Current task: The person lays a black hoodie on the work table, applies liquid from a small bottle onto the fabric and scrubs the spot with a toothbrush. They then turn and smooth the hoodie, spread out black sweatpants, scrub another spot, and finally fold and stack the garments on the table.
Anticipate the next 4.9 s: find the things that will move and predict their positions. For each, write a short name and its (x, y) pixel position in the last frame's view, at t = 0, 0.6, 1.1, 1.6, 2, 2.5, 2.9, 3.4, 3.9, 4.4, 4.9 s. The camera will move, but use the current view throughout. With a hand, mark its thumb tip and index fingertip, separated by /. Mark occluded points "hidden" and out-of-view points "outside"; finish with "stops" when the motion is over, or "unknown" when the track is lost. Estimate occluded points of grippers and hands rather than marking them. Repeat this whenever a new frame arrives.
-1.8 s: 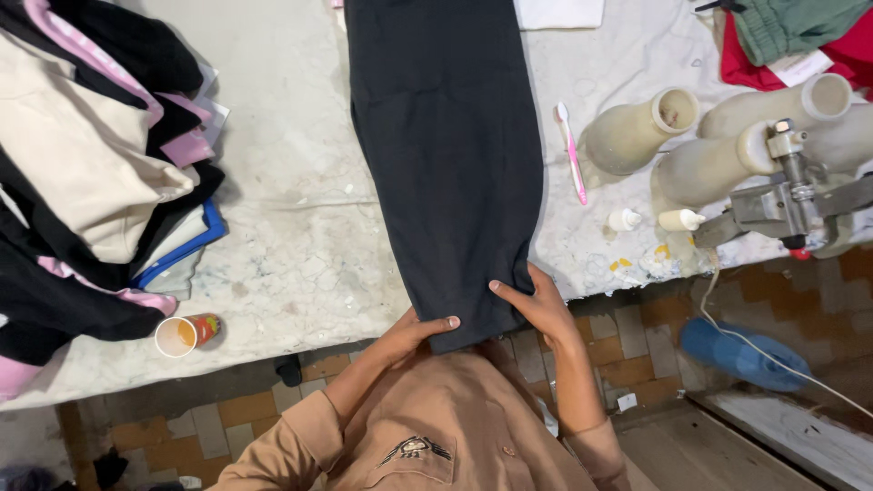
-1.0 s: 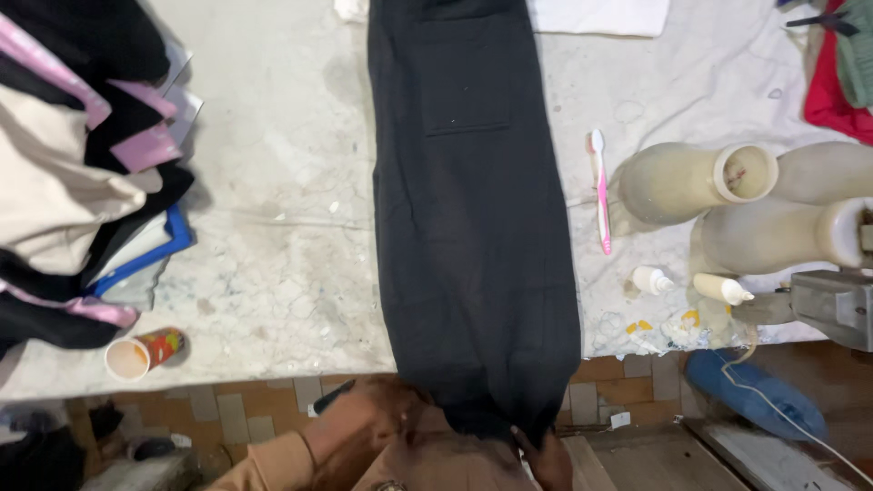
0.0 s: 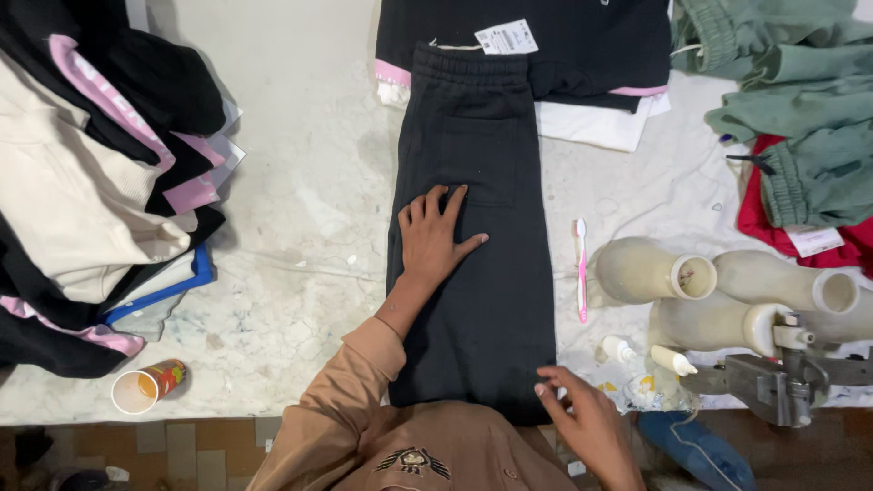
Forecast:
black sweatpants: (473, 252) (473, 252) (473, 252) (469, 249) (470, 262) (466, 191) (470, 163) (474, 200) (511, 196) outside (561, 35)
left hand: (483, 237)/(460, 195) (498, 213)/(481, 182) (539, 271)/(527, 258) (443, 387)/(446, 377) (433, 414)/(432, 408) (370, 249)/(392, 219) (412, 249)/(396, 244) (414, 288)/(419, 279) (446, 193)/(457, 179) outside (320, 178)/(277, 157)
right hand: (542, 390)/(545, 372) (514, 338)/(516, 319) (524, 354)/(526, 338) (516, 416)/(525, 380) (518, 424)/(521, 385) (629, 266)/(577, 231) (523, 263)/(549, 247) (480, 326)/(530, 282) (572, 191)/(564, 129) outside (512, 262)/(511, 247)

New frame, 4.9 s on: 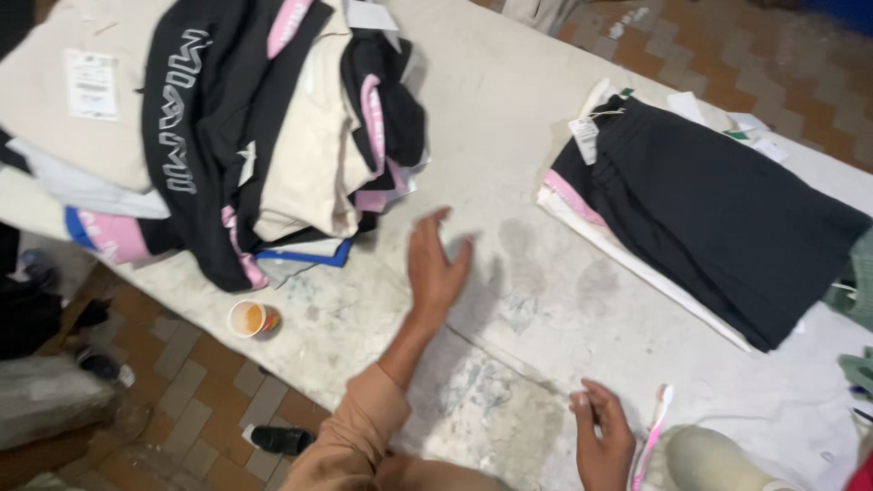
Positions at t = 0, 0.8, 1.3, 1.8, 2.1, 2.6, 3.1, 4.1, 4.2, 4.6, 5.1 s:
black MIAMI hoodie with pink stripes: (211, 130) (176, 130) (402, 289) (486, 371) (487, 349) (485, 369) (488, 363) (532, 486) (571, 463) outside outside
left hand: (466, 240)/(446, 210) (223, 43)/(208, 45) (546, 271)/(524, 258) (459, 308)/(452, 311) (522, 429)/(510, 383) (530, 372)/(526, 353) (554, 359)/(553, 349) outside outside outside (539, 468)/(563, 457)
right hand: (586, 395)/(589, 380) (599, 448)/(599, 432) (526, 421)/(623, 397) (557, 458)/(566, 428) (542, 462)/(556, 423) outside/(466, 464) outside outside outside outside outside

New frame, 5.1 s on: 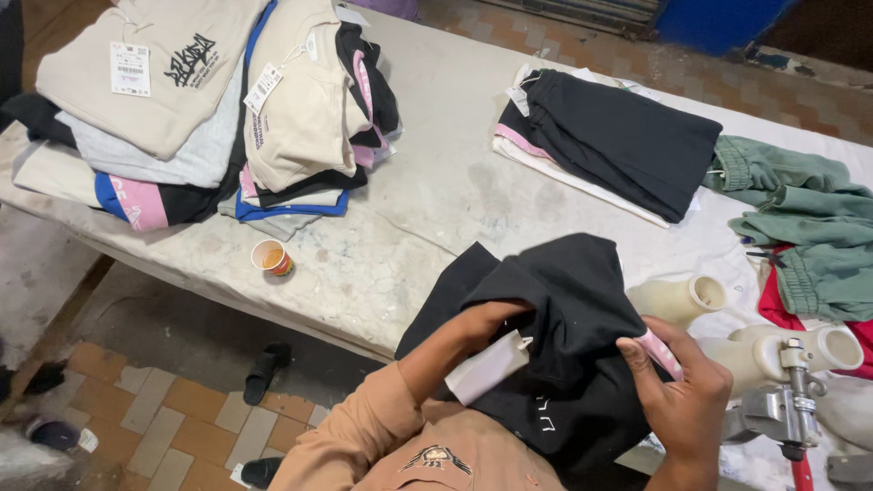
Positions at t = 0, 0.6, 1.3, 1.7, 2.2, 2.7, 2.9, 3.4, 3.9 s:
black MIAMI hoodie with pink stripes: (546, 341) (528, 300) (548, 222) (482, 344) (587, 339) (517, 228) (520, 233) (500, 266) (492, 282)
left hand: (531, 315)/(549, 312) (528, 288)/(546, 289) (478, 199)/(485, 200) (421, 341)/(427, 322) (393, 158)/(411, 131) (424, 264)/(402, 245) (430, 287)/(404, 268) (377, 332)/(360, 333) (379, 330)/(362, 319)
right hand: (630, 341)/(648, 333) (532, 350)/(604, 302) (663, 320)/(682, 299) (565, 392)/(558, 374) (820, 317)/(814, 292) (587, 320)/(600, 318) (569, 352)/(610, 360) (559, 420)/(574, 431) (558, 427)/(581, 446)

